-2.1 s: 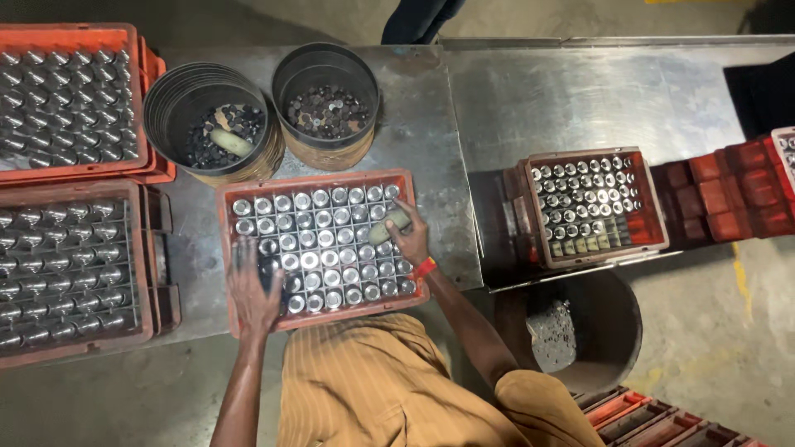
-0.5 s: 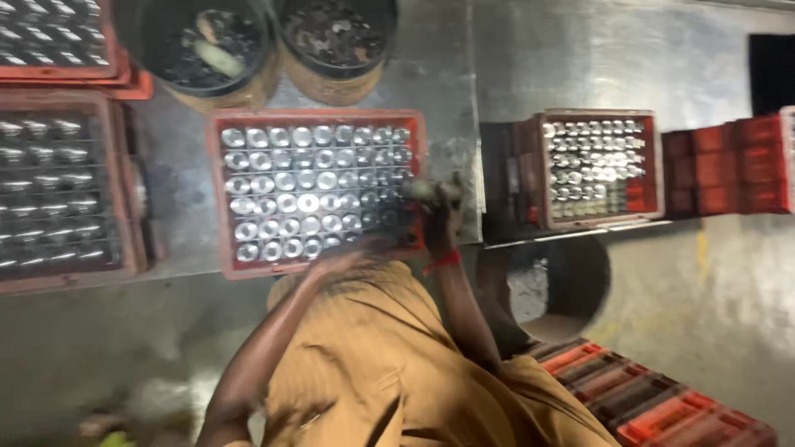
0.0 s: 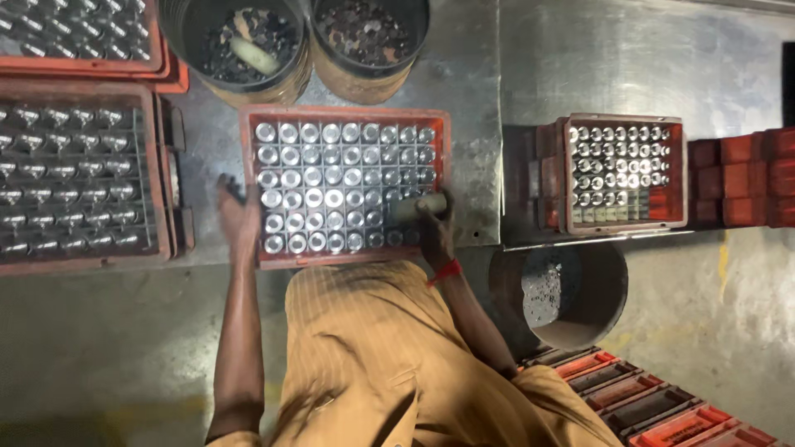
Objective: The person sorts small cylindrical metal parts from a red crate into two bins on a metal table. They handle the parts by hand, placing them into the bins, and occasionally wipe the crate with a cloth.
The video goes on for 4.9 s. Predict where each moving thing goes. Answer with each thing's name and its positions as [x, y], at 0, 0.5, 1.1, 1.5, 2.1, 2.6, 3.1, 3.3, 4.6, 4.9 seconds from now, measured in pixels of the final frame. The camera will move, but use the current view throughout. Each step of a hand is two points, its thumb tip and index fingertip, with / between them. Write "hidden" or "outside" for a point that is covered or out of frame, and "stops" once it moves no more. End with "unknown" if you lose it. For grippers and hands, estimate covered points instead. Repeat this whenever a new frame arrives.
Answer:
grey-green cylindrical tapping tool: [419, 207] [403, 217] [402, 227] [406, 213] [406, 189] [406, 169] [405, 135] [400, 111] [340, 143] [369, 144]
left hand: [257, 177]/[233, 172] [275, 163]/[259, 173] [280, 167]/[255, 165] [279, 209]/[239, 203] [271, 209]/[235, 206] [268, 210]/[232, 209] [269, 211]/[233, 209] [266, 211]/[232, 209] [280, 210]/[251, 204] [284, 209]/[254, 203]
right hand: [421, 204]/[438, 182] [398, 225]/[416, 192] [398, 237]/[396, 221] [405, 223]/[404, 207] [401, 191]/[408, 168] [403, 168]/[412, 140] [394, 138]/[404, 107] [394, 113]/[416, 81] [330, 143]/[331, 114] [362, 139]/[372, 107]

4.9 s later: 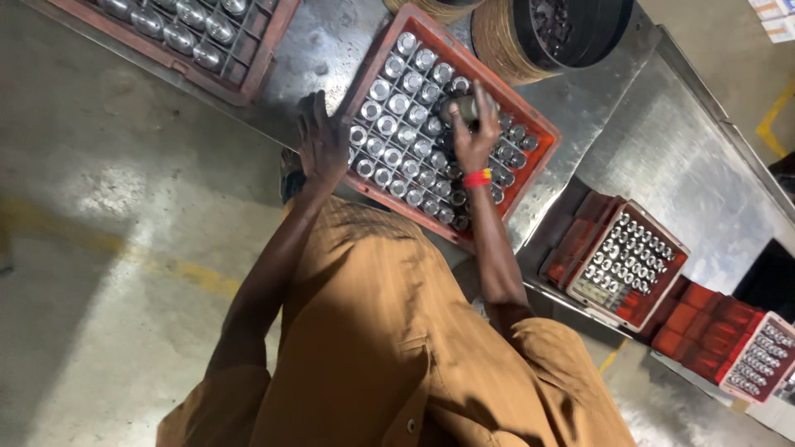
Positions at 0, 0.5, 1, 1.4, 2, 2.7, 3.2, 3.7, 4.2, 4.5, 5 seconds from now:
grey-green cylindrical tapping tool: [466, 110] [457, 124] [448, 145] [424, 158] [447, 126] [426, 186] [426, 176] [436, 168] [422, 198] [384, 170] [398, 134]
left hand: [347, 117]/[319, 92] [348, 117]/[321, 92] [346, 115]/[321, 92] [346, 115]/[322, 91] [355, 120]/[331, 96] [350, 116]/[328, 91] [350, 116]/[328, 91] [348, 114]/[327, 90] [327, 117]/[323, 99] [330, 105]/[322, 96] [333, 108]/[328, 102]
right hand: [463, 102]/[492, 79] [459, 123]/[488, 101] [437, 146]/[455, 128] [411, 165]/[426, 149] [434, 128]/[459, 109] [416, 191]/[428, 183] [416, 187]/[433, 177] [432, 170]/[449, 154] [413, 200]/[426, 186] [380, 178]/[389, 164] [387, 141]/[400, 124]

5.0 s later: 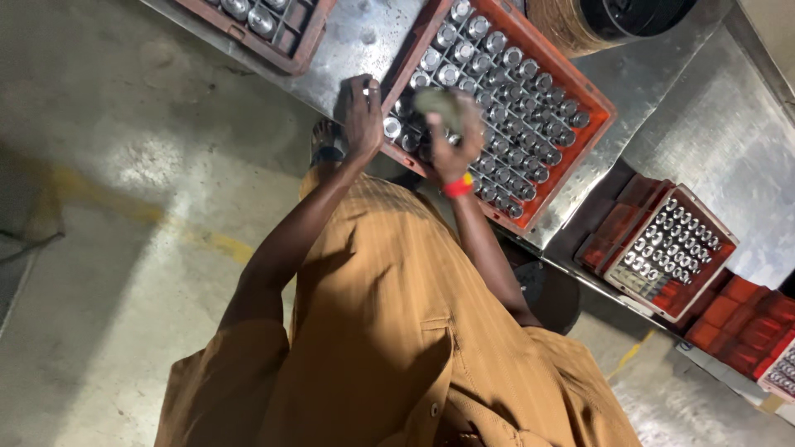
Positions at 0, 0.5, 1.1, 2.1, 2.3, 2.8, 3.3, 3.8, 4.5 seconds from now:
red crate of shiny metal cylinders: [484, 107] [484, 107] [484, 107] [484, 107] [484, 107] [484, 107] [484, 107] [484, 107] [448, 89]
grey-green cylindrical tapping tool: [440, 107] [435, 108] [479, 79] [486, 58] [512, 31] [502, 25] [507, 47] [512, 104] [501, 173]
left hand: [374, 79]/[368, 73] [372, 79]/[367, 75] [376, 81]/[369, 75] [378, 87]/[370, 77] [375, 85]/[369, 76] [373, 89]/[365, 73] [371, 89]/[364, 76] [361, 87]/[351, 70] [372, 5]/[351, 6]
right hand: [428, 113]/[443, 96] [427, 115]/[449, 98] [464, 77]/[495, 60] [478, 48]/[506, 22] [500, 24]/[542, 0] [490, 8]/outside [508, 29]/[544, 1] [501, 98]/[532, 79] [485, 167]/[515, 160]

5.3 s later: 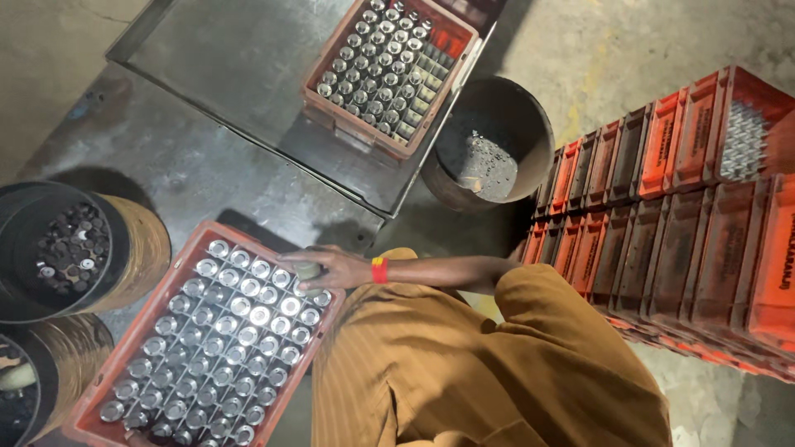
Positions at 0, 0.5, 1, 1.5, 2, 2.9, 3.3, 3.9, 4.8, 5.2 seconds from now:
red crate of shiny metal cylinders: [211, 341] [215, 339] [211, 342] [210, 352] [210, 355] [240, 334] [244, 330] [267, 316] [271, 308] [270, 302]
grey-green cylindrical tapping tool: [299, 268] [309, 273] [314, 267] [317, 268] [317, 275] [260, 235] [240, 252] [219, 294] [109, 270] [109, 270]
right hand: [301, 290]/[281, 258] [307, 296]/[287, 266] [306, 290]/[286, 251] [312, 290]/[293, 249] [315, 294]/[296, 267] [266, 239]/[246, 217] [251, 247]/[231, 222] [239, 278]/[214, 247] [236, 188]/[235, 163] [292, 218]/[302, 186]

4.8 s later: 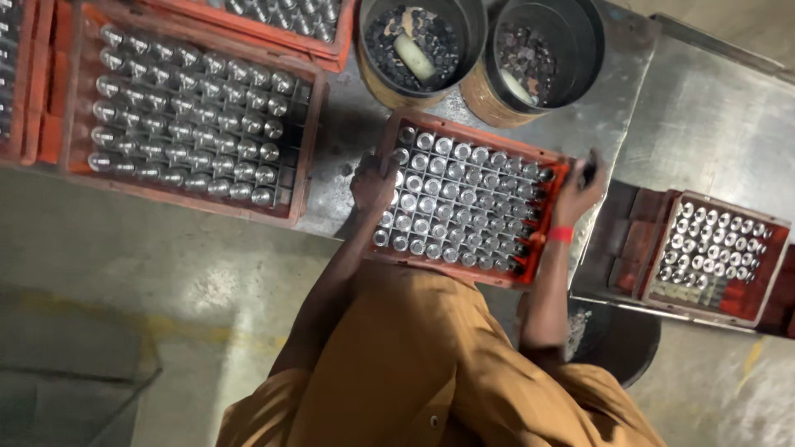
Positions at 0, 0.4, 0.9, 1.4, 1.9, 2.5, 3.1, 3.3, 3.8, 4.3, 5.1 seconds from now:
red crate of shiny metal cylinders: [463, 201] [462, 196] [441, 190] [447, 241] [535, 240] [729, 261] [761, 265] stops
brownish-red crate of metal cylinders: [193, 118] [193, 118] [193, 118] [193, 118] [193, 118] [193, 118] [193, 118] [193, 118] [193, 118] [235, 134] [298, 165]
left hand: [401, 159]/[383, 157] [395, 146]/[377, 160] [371, 136]/[364, 148] [369, 204]/[365, 215] [456, 209]/[454, 209] [685, 249]/[644, 247] [616, 241]/[598, 243] [489, 202]/[503, 211] [309, 247]/[323, 235] [239, 261]/[256, 250] [209, 185]/[170, 184]
right hand: [581, 151]/[599, 142] [540, 193]/[563, 190] [517, 194]/[514, 196] [526, 232]/[519, 227] [630, 245]/[624, 245] outside [687, 248]/[694, 245] [582, 223]/[589, 213] [406, 211]/[397, 196] [297, 138]/[313, 131] [379, 196]/[384, 190]

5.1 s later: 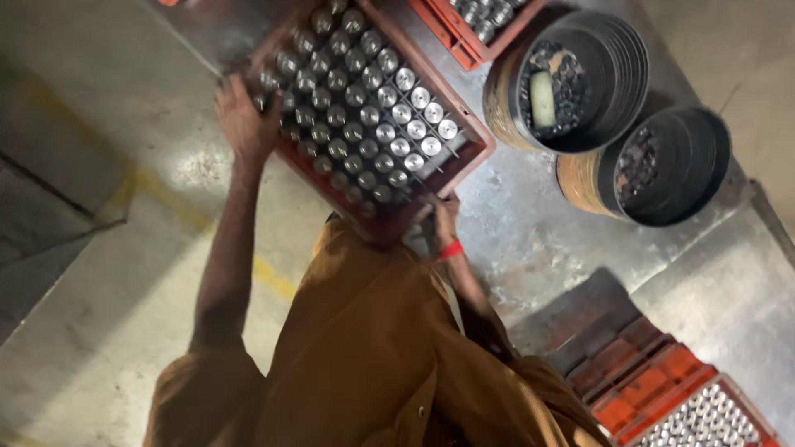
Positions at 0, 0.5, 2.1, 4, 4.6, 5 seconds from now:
brownish-red crate of metal cylinders: [363, 114] [430, 210] [496, 226] [493, 215] stops
pale cream cylindrical tool: [542, 99] [542, 99] [567, 72] hidden hidden hidden
handful of small dark discs: hidden hidden hidden hidden [475, 203] [464, 215]
left hand: [281, 94]/[247, 73] [367, 160]/[353, 157] [462, 174]/[441, 151] [445, 145]/[429, 142] [467, 182]/[482, 190] [465, 188]/[483, 197]
right hand: [424, 190]/[431, 186] [497, 257]/[497, 253] [493, 112]/[531, 65] unknown

